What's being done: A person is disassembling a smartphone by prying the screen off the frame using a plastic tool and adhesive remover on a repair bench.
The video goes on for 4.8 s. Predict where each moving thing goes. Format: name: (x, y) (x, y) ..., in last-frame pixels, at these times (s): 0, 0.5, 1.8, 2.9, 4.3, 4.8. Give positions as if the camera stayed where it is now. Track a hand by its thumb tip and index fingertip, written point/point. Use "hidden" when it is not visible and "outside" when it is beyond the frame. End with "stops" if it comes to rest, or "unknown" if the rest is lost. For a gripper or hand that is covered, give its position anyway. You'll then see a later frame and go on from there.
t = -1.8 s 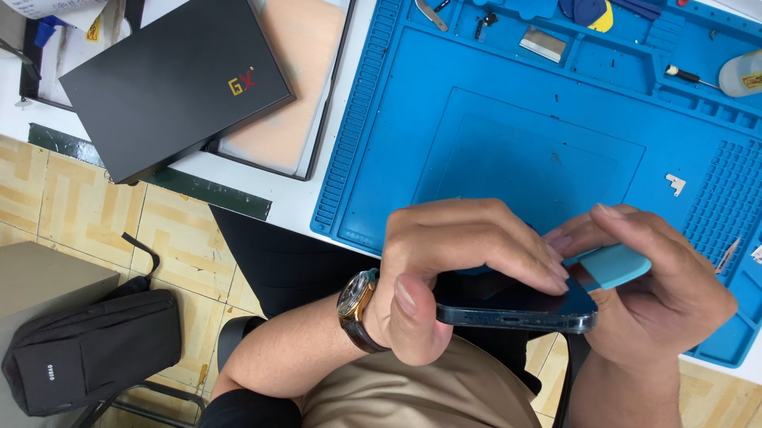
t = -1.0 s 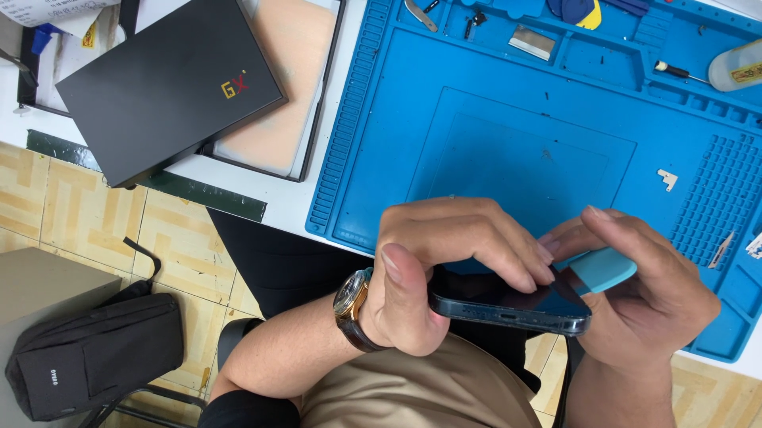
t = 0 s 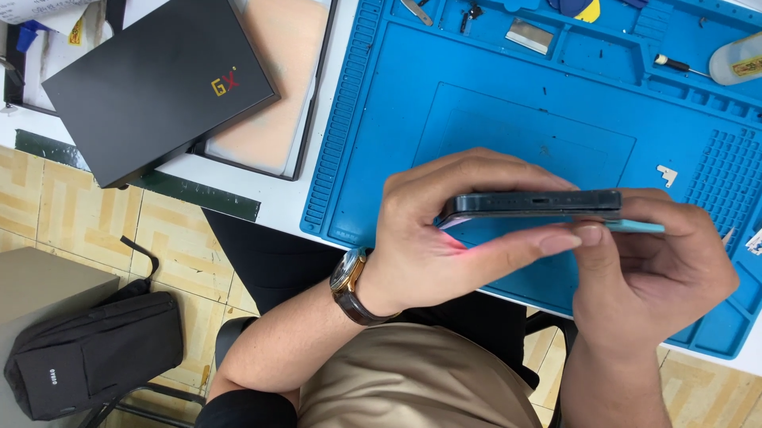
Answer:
dark blue smartphone: (531, 206) (533, 239) (534, 226) (375, 300) (361, 239) (351, 233)
teal pry tool with metal blade: (631, 226) (635, 244) (622, 254) (496, 148) stops
left hand: (567, 246)/(554, 188) (564, 271)/(560, 216) (560, 253)/(555, 204) (351, 349)/(363, 293) (285, 268)/(415, 258) (279, 261)/(388, 216)
right hand: (578, 223)/(607, 204) (576, 240)/(605, 220) (581, 247)/(606, 224) (430, 269)/(417, 222) (422, 385)/(421, 330) (418, 372)/(417, 298)

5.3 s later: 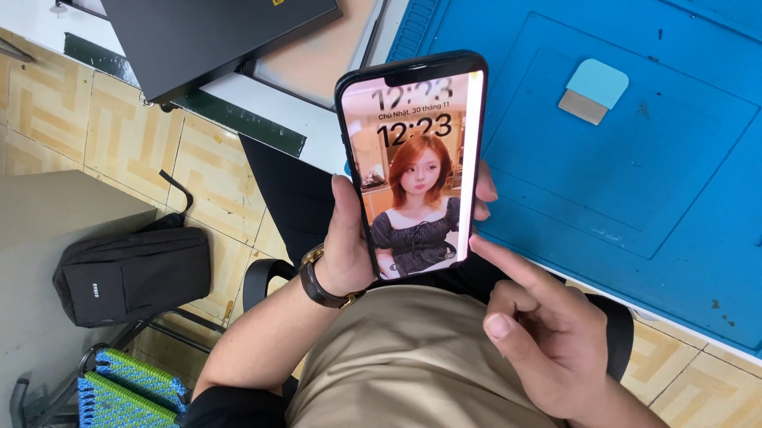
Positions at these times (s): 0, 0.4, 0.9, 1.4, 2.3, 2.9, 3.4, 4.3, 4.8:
dark blue smartphone: (413, 169) (422, 177) (431, 181) (453, 179) (469, 272) (468, 298) (490, 320) (504, 326) (522, 326)
teal pry tool with metal blade: (593, 90) (593, 90) (593, 90) (593, 90) (590, 83) (521, 333) (517, 363) (534, 372) (544, 371)
left hand: (337, 186)/(450, 153) (345, 190)/(433, 154) (354, 192)/(451, 154) (376, 201)/(505, 178) (432, 214)/(516, 274) (421, 369)/(494, 307) (426, 379)/(475, 348) (450, 391)/(480, 332) (459, 403)/(480, 350)
right hand: (493, 313)/(483, 239) (521, 298)/(481, 244) (530, 294)/(484, 252) (517, 303)/(500, 259) (574, 100)/(611, 45) outside/(519, 326) (534, 419)/(522, 352) (555, 420)/(537, 351) outside/(552, 363)

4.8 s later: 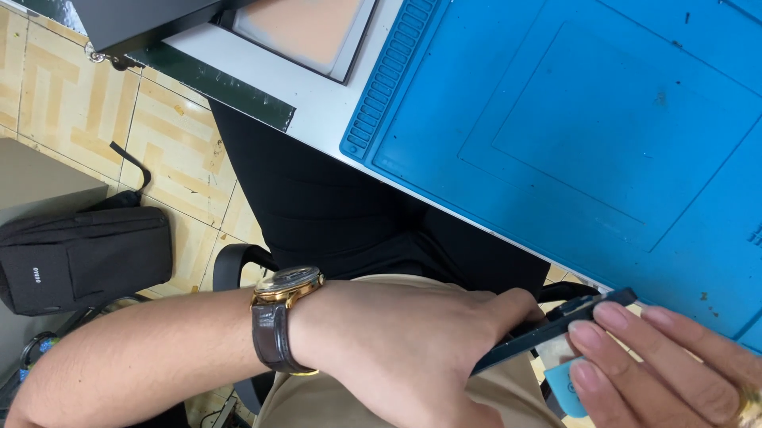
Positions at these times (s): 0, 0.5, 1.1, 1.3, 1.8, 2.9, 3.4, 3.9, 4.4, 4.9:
dark blue smartphone: (550, 332) (545, 328) (555, 307) (530, 291) (513, 281) (506, 278) (503, 277) (510, 275) (538, 292) (565, 276)
teal pry tool with metal blade: (564, 376) (569, 371) (720, 374) (668, 269) (594, 223) (567, 209) (547, 218) (567, 195) (598, 269) (648, 103)
left hand: outside/(508, 359) (514, 420)/(507, 350) (536, 395)/(579, 315) (499, 283)/(557, 290) (479, 238)/(547, 299) (479, 241)/(528, 303) (476, 242)/(525, 304) (481, 238)/(537, 291) (505, 302)/(544, 277) (502, 307)/(555, 269)
right hand: outside/(574, 367) outside/(568, 344) (683, 402)/(691, 345) (635, 270)/(629, 246) (582, 244)/(589, 211) (556, 235)/(565, 173) (559, 243)/(552, 186) (565, 216)/(558, 144) (606, 294)/(565, 219) (640, 152)/(694, 73)

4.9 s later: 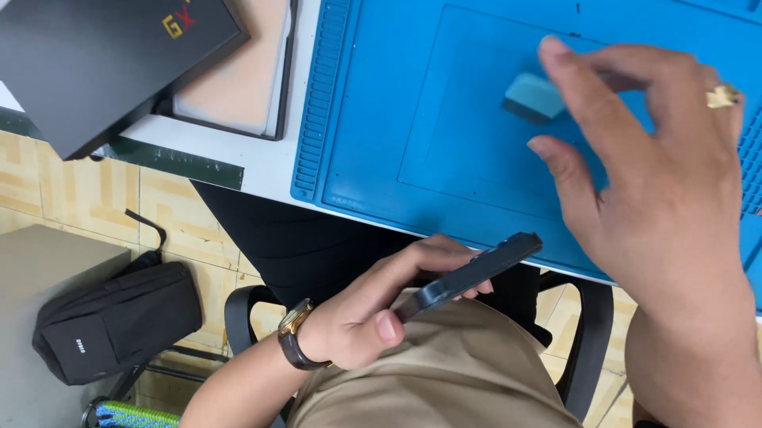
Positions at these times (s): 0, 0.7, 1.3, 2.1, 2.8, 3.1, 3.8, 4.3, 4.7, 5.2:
dark blue smartphone: (467, 278) (452, 343) (449, 310) (451, 291) (467, 285) (443, 329) (423, 283) (408, 260) (373, 246) (497, 230)
teal pry tool with metal blade: (533, 97) (524, 37) stops
left hand: (392, 321)/(475, 269) (375, 422)/(465, 280) (373, 389)/(459, 263) (381, 355)/(455, 264) (395, 345)/(471, 254) (360, 389)/(455, 272) (337, 338)/(435, 273) (328, 280)/(414, 238) (286, 244)/(400, 220) (407, 225)/(460, 161)
right hand: (541, 142)/(556, 67) (575, 319)/(562, 290) (545, 285)/(546, 268) (553, 261)/(533, 246) (574, 249)/(542, 241) (524, 285)/(498, 268) (484, 269)/(459, 290) (487, 269)/(467, 283) (501, 297)/(470, 298) (574, 320)/(439, 256)

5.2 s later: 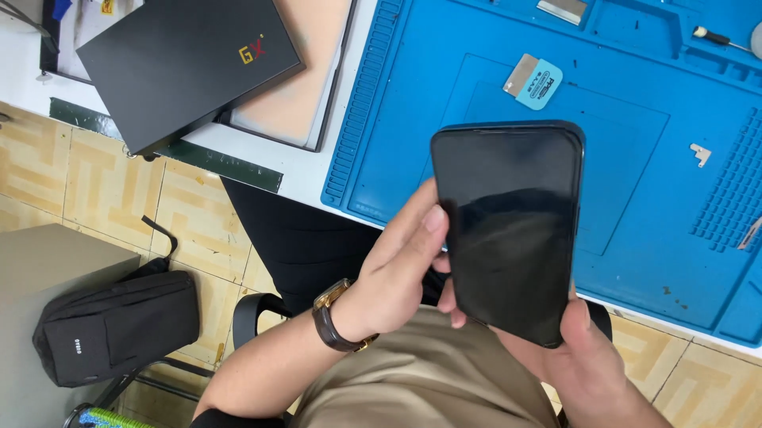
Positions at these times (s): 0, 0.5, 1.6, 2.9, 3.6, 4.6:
dark blue smartphone: (510, 229) (495, 212) (437, 172) (518, 285) outside outside
teal pry tool with metal blade: (533, 81) (533, 81) (533, 81) (716, 27) hidden hidden
left hand: (436, 218)/(479, 176) (510, 284)/(468, 126) (436, 211)/(429, 78) (528, 339)/(527, 163) outside outside
right hand: (571, 297)/(457, 254) (524, 323)/(515, 249) (453, 272)/(445, 160) (735, 23)/outside outside outside

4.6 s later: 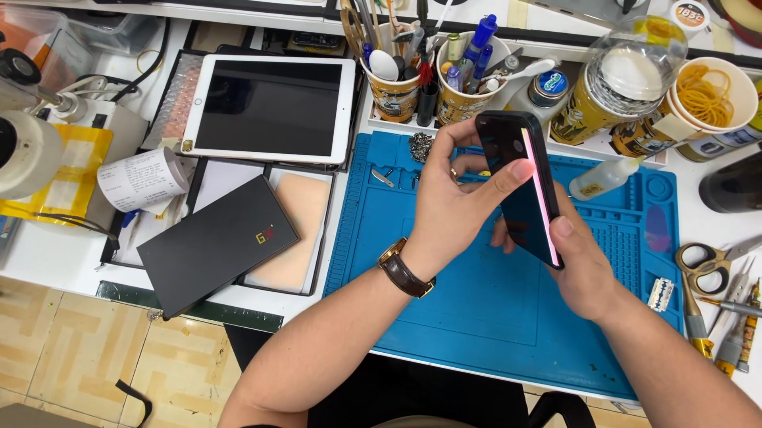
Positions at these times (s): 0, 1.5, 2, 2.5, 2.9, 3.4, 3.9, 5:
dark blue smartphone: (522, 188) (538, 182) (538, 175) (542, 170) (542, 171) (543, 173) (540, 174) (524, 262)
left hand: (524, 171)/(490, 125) (531, 185)/(504, 112) (523, 178)/(516, 120) (514, 170)/(515, 122) (502, 163)/(521, 129) (496, 163)/(502, 128) (477, 184)/(475, 150) (456, 270)/(469, 289)
right hand: (556, 221)/(510, 173) (572, 217)/(543, 159) (587, 214)/(555, 158) (595, 201)/(555, 152) (604, 199)/(561, 148) (608, 197)/(572, 144) (616, 198)/(576, 146) (593, 313)/(549, 262)

